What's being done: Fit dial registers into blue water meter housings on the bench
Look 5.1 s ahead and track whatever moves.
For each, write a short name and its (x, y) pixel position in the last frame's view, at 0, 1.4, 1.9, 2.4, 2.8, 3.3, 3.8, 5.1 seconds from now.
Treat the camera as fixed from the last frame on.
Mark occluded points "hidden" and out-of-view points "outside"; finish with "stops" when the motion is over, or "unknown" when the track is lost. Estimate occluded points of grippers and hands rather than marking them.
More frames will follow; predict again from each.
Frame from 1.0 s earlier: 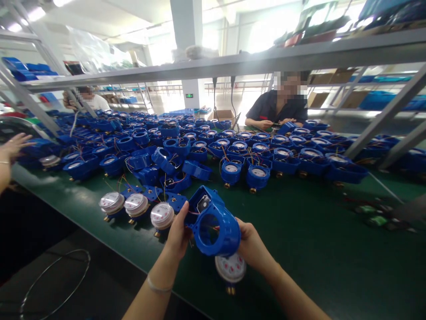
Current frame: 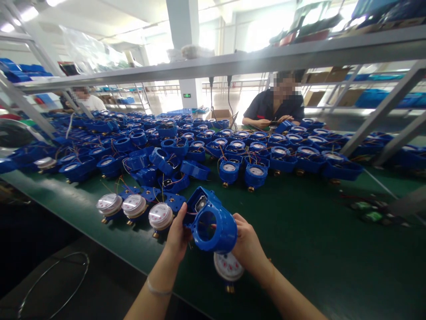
blue water meter housing: (210, 222) hidden hidden (233, 236) (232, 238) (234, 242) (233, 246) (229, 244)

